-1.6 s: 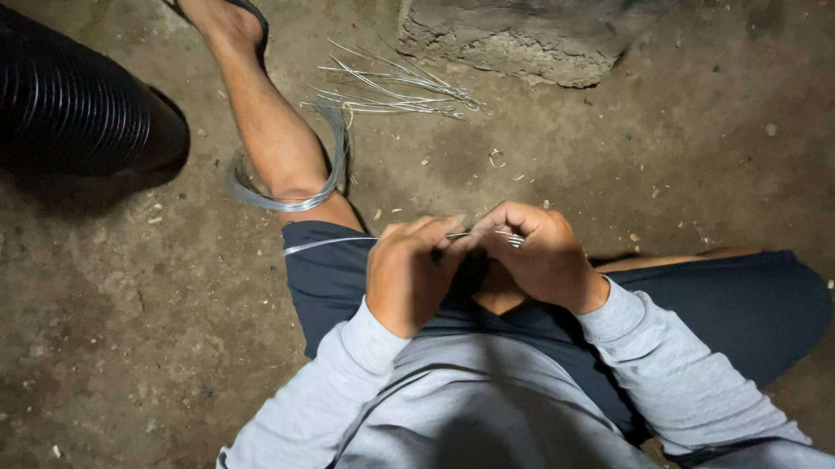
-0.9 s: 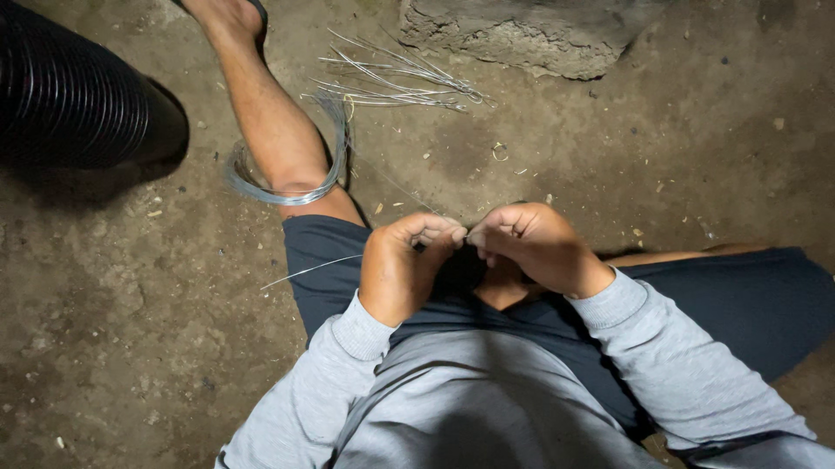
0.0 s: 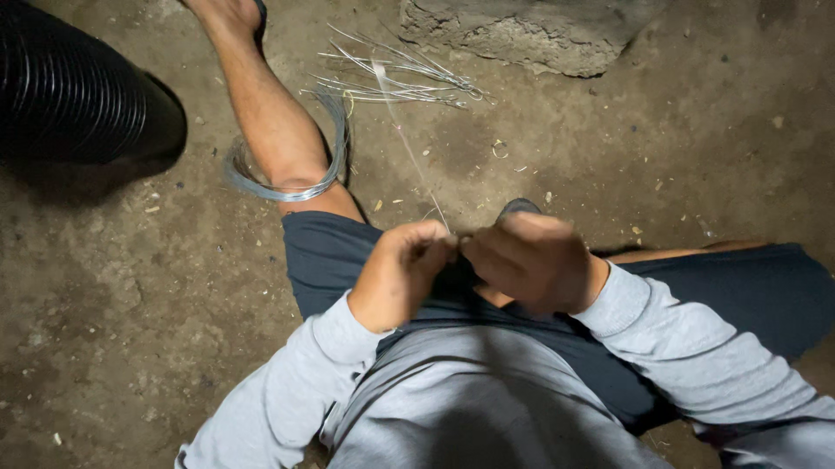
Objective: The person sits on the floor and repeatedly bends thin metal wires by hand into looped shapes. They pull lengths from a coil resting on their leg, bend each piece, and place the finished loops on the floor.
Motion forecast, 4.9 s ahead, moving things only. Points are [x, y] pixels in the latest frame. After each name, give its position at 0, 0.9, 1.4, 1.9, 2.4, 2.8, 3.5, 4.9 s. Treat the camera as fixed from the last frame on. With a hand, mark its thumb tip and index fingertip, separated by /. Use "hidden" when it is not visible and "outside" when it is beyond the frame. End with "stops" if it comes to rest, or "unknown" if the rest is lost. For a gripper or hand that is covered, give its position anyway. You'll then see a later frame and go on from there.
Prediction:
thin metal wire: [447, 231] [444, 252] [446, 262] [450, 267] [443, 246] [450, 251] [511, 260] [424, 75]
left hand: [457, 239]/[460, 252] [451, 279]/[447, 288] [450, 296]/[442, 289] [446, 289]/[441, 291] [442, 266]/[440, 259] [452, 281]/[463, 258] [393, 301]/[376, 300] [328, 202]/[322, 194]
right hand: [475, 284]/[470, 249] [468, 288]/[469, 280] [477, 295]/[471, 289] [472, 288]/[472, 282] [488, 280]/[465, 259] [496, 292]/[493, 274] [642, 238]/[663, 243] [522, 69]/[520, 77]

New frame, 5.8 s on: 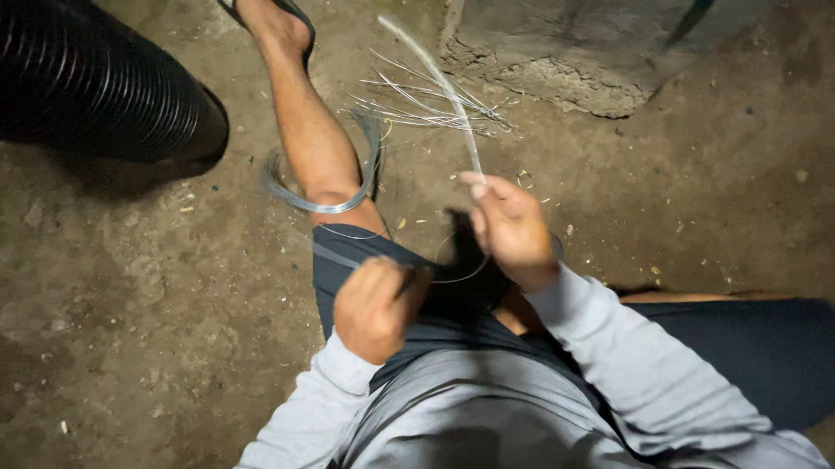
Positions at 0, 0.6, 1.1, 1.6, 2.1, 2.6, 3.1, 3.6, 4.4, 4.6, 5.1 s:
thin metal wire: [480, 264] [461, 322] [478, 333] [471, 349] [458, 335] [455, 264] [430, 261] [424, 251] [425, 258] [424, 253] [462, 216]
left hand: [422, 285]/[415, 275] [300, 215]/[311, 191] [320, 202]/[334, 191] [340, 194]/[353, 180] [395, 203]/[412, 194] [448, 223]/[460, 216] [382, 188]/[400, 182] [329, 182]/[345, 174] [232, 227]/[254, 229] [234, 217]/[262, 222] [443, 226]/[416, 211]
right hand: [479, 191]/[462, 182] [496, 241]/[485, 207] [483, 255]/[471, 227] [466, 292]/[450, 289] [461, 238]/[463, 212] [458, 203]/[465, 184] [437, 269]/[438, 242] [464, 274]/[463, 273] [541, 268]/[554, 258] [543, 261]/[545, 257] [534, 232]/[534, 234]

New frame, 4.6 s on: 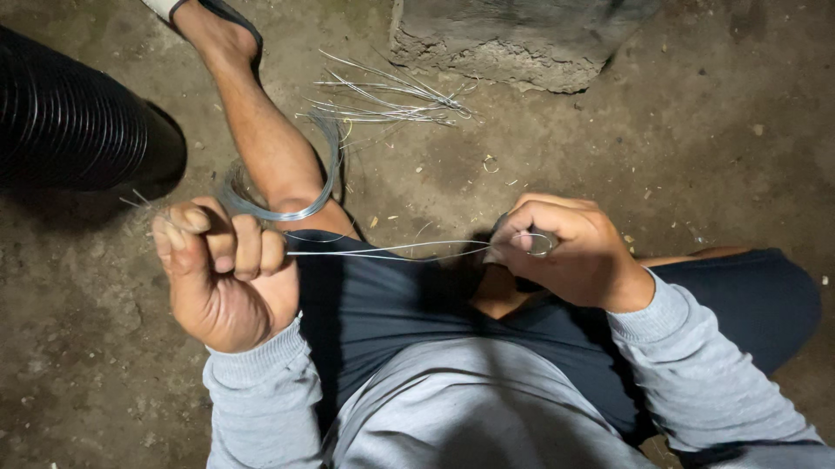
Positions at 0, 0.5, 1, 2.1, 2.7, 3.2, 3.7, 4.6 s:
thin metal wire: [378, 251] [423, 210] [436, 227] [446, 232] [451, 263] [448, 264] [450, 259] [455, 271]
left hand: [175, 235]/[205, 237] [398, 222]/[370, 210] [459, 238]/[461, 232] [453, 255]/[446, 259] [447, 273]/[445, 269] [453, 276]/[452, 293] [454, 284]/[447, 285] [449, 293]/[463, 258]
right hand: [501, 247]/[502, 243] [495, 219]/[496, 221] [474, 242]/[475, 247] [470, 259]/[470, 250] [474, 267]/[474, 280] [497, 298]/[469, 281] [475, 282]/[465, 291] [478, 300]/[480, 277]

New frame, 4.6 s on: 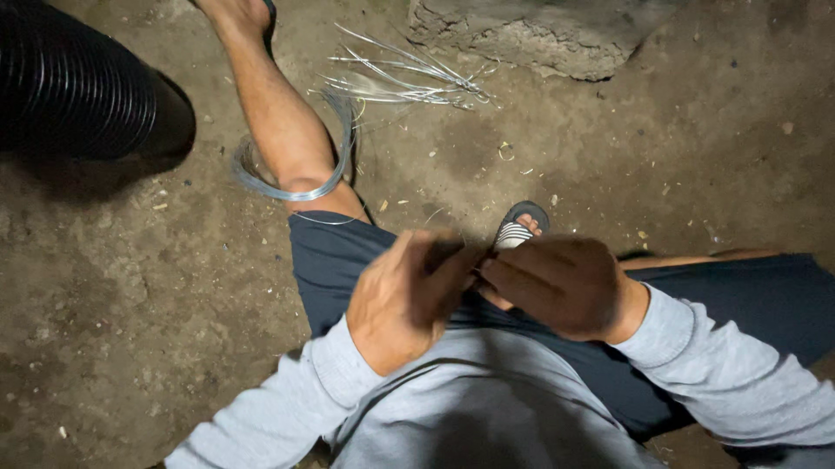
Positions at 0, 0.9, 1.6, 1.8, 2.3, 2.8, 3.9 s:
thin metal wire: [467, 261] [532, 238] [424, 104] [444, 55] hidden hidden hidden
thin metal wire: hidden hidden hidden hidden [440, 212] [477, 272] [470, 335]
left hand: [460, 283]/[476, 248] [368, 289]/[372, 292] [337, 212]/[313, 186] [357, 234]/[346, 218] [373, 237]/[366, 236] [400, 273]/[396, 265] [319, 191]/[334, 170]
right hand: [489, 292]/[492, 268] [718, 183]/[714, 216] [564, 98]/[559, 99] [540, 59]/[538, 61] [441, 188]/[434, 199] [502, 170]/[491, 145] [476, 259]/[458, 238]

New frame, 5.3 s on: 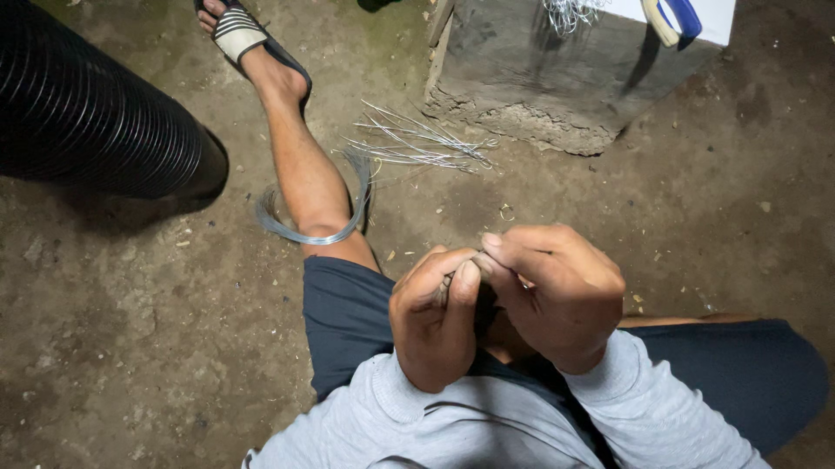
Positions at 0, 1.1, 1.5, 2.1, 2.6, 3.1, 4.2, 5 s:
thin metal wire: [480, 267] [424, 262] [403, 262] [407, 263] [450, 237] [458, 267] [473, 281] [483, 298]
left hand: [472, 266]/[482, 254] [344, 197]/[359, 193] [265, 205]/[282, 209] [250, 206]/[271, 206] [329, 207]/[315, 190] [494, 276]/[488, 258] [477, 282]/[475, 286] [476, 307]/[476, 299]
right hand: [483, 250]/[494, 236] [437, 279]/[442, 269] [500, 281]/[507, 274] [531, 274]/[534, 274] [524, 265]/[519, 266] [509, 272]/[503, 276] [495, 288]/[491, 287] [501, 302]/[497, 315]

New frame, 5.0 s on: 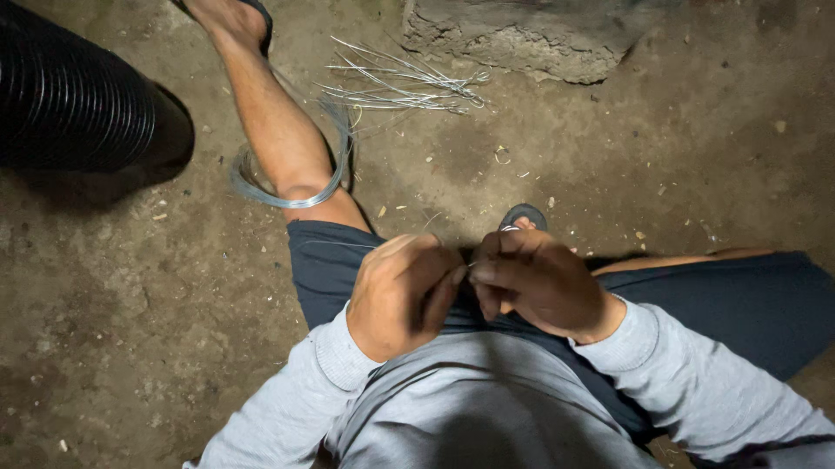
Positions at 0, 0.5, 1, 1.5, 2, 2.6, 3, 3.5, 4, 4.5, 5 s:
thin metal wire: [463, 264] [458, 266] [464, 265] [444, 258] [461, 274] [474, 306] [507, 211] [411, 93] [412, 76] hidden hidden
thin metal wire: [429, 220] [429, 220] [429, 220] [429, 220] [429, 220] [429, 220] [429, 220] [429, 220] [429, 220] [414, 225] [386, 270]
left hand: [456, 276]/[455, 267] [453, 276]/[453, 292] [452, 280]/[453, 276] [443, 288]/[445, 295] [453, 284]/[455, 242] [425, 329]/[440, 308] [341, 263]/[336, 267] [286, 188]/[270, 174] [322, 204]/[317, 198] [317, 213]/[306, 213] [376, 287]/[370, 277]
right hand: [484, 266]/[481, 280] [501, 299]/[475, 277] [487, 268]/[486, 272] [470, 306]/[469, 287] [482, 296]/[480, 271] [587, 304]/[587, 310] [701, 163]/[693, 195] [559, 92]/[550, 100] [494, 138]/[491, 136] [443, 209]/[451, 211] [432, 193]/[414, 181]

